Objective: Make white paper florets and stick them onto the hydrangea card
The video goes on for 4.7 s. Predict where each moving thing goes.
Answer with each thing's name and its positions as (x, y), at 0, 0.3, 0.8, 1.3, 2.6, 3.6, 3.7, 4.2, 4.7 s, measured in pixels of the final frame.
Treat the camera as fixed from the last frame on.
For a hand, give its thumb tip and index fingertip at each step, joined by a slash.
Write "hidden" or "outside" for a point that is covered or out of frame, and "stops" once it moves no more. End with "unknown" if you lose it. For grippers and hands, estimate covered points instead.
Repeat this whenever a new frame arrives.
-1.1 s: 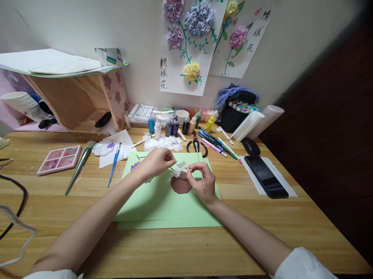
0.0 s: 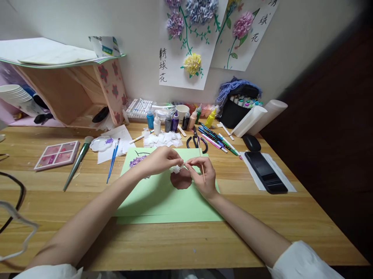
wooden craft stick: (203, 167) (202, 168) (202, 168) (202, 168) (202, 170) (191, 176) (190, 175) (192, 173) (193, 178)
white paper floret: (181, 166) (181, 167) (181, 167) (180, 167) (180, 168) (165, 184) (165, 183) (172, 176) (174, 172)
left hand: (183, 162)/(182, 167) (182, 164)/(183, 167) (182, 163)/(183, 166) (183, 163)/(182, 166) (182, 165)/(183, 167) (163, 180)/(164, 181) (165, 179)/(165, 179) (171, 173)/(171, 175) (171, 168)/(174, 170)
right hand: (188, 166)/(193, 164) (187, 167)/(192, 164) (188, 166)/(192, 164) (187, 166)/(192, 164) (187, 167)/(192, 166) (201, 167)/(189, 182) (199, 166)/(188, 179) (201, 163)/(190, 175) (201, 171)/(191, 185)

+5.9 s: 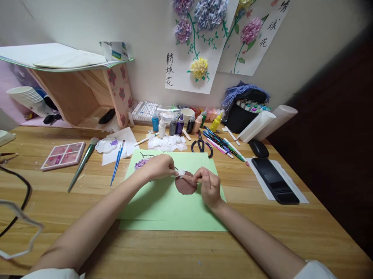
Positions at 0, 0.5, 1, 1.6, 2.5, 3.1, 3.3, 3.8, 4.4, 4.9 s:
wooden craft stick: (197, 179) (197, 181) (195, 181) (198, 176) (199, 180) (196, 183) (197, 181) (196, 184) (198, 179) (204, 187)
white paper floret: hidden hidden hidden hidden (159, 141) (163, 165) (166, 173) (165, 179) (174, 177) (175, 185)
left hand: (177, 174)/(171, 175) (176, 179)/(172, 179) (175, 177)/(172, 178) (174, 163)/(171, 167) (161, 143)/(162, 144) (166, 164)/(163, 166) (167, 171)/(165, 172) (168, 179)/(168, 180) (175, 175)/(177, 176) (176, 182)/(178, 184)
right hand: (205, 170)/(195, 183) (207, 169)/(195, 182) (205, 170)/(194, 182) (205, 164)/(195, 178) (210, 169)/(197, 184) (203, 172)/(193, 185) (205, 171)/(194, 183) (204, 174)/(193, 188) (210, 169)/(197, 180) (213, 178)/(199, 191)

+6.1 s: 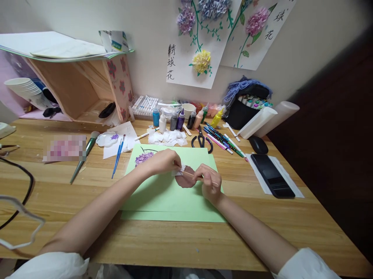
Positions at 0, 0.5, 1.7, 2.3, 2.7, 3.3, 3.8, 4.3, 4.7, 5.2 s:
wooden craft stick: (200, 178) (199, 176) (197, 173) (198, 173) (199, 173) (200, 174) (200, 174) (203, 171) (208, 161) (207, 158)
white paper floret: hidden hidden hidden hidden hidden hidden hidden (161, 134) (189, 156) (189, 159)
left hand: (176, 167)/(180, 170) (177, 166)/(180, 169) (175, 168)/(172, 172) (175, 165)/(171, 168) (158, 140)/(159, 137) (158, 132)/(159, 133) (152, 139)/(155, 133) (161, 133)/(160, 135) (191, 153)/(186, 157) (190, 156)/(186, 159)
right hand: (206, 171)/(195, 183) (202, 168)/(193, 180) (203, 161)/(194, 173) (204, 162)/(195, 175) (210, 164)/(198, 176) (210, 165)/(198, 176) (210, 165)/(198, 176) (210, 163)/(199, 170) (201, 159)/(197, 158) (197, 161)/(200, 161)

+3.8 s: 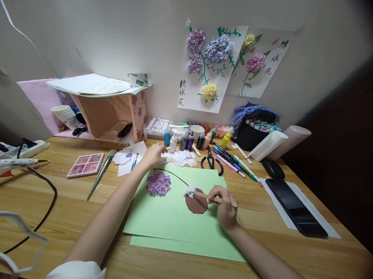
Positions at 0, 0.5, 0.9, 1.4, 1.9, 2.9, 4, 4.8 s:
wooden craft stick: (213, 199) (216, 195) (221, 185) (220, 182) (215, 195) (210, 208) (208, 208) (211, 205)
white paper floret: hidden (173, 155) (202, 179) (202, 182) (187, 172) (187, 192) (191, 192) (192, 190)
left hand: (164, 158)/(166, 153) (174, 153)/(172, 155) (203, 176)/(198, 179) (202, 178)/(198, 181) (189, 169)/(184, 171) (187, 189)/(187, 190) stops
right hand: (223, 189)/(211, 201) (223, 188)/(212, 194) (213, 182)/(209, 181) (209, 185)/(213, 185) (218, 194)/(207, 199) (210, 203)/(206, 216) (205, 203)/(205, 216) (212, 196)/(208, 214)

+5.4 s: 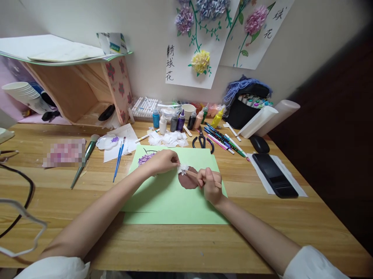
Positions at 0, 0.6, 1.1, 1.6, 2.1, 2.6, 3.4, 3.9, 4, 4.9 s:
white paper floret: hidden (173, 168) (181, 171) (182, 171) (175, 169) (175, 167) (182, 168) (166, 159) (166, 159) (182, 172)
left hand: (177, 164)/(177, 166) (174, 165)/(173, 164) (176, 169)/(176, 170) (177, 169)/(179, 169) (171, 163)/(169, 164) (174, 164)/(174, 163) (181, 164)/(178, 167) (166, 155)/(163, 156) (167, 155)/(165, 156) (180, 169)/(176, 173)
right hand: (206, 168)/(201, 188) (207, 173)/(203, 192) (209, 172)/(204, 191) (212, 171)/(209, 189) (207, 175)/(205, 192) (207, 175)/(205, 192) (204, 171)/(202, 189) (210, 168)/(205, 188) (210, 170)/(206, 189) (203, 170)/(199, 187)

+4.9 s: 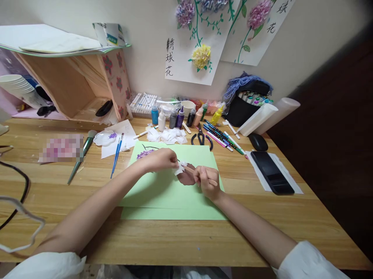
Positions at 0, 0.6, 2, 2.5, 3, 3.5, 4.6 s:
left hand: (178, 166)/(174, 169) (178, 165)/(177, 166) (180, 165)/(179, 167) (179, 162)/(176, 168) (180, 161)/(174, 168) (180, 161)/(174, 168) (163, 137)/(163, 135)
right hand: (201, 167)/(197, 184) (203, 176)/(200, 191) (197, 170)/(196, 186) (201, 163)/(199, 182) (201, 165)/(199, 184) (201, 162)/(199, 181) (204, 166)/(201, 186)

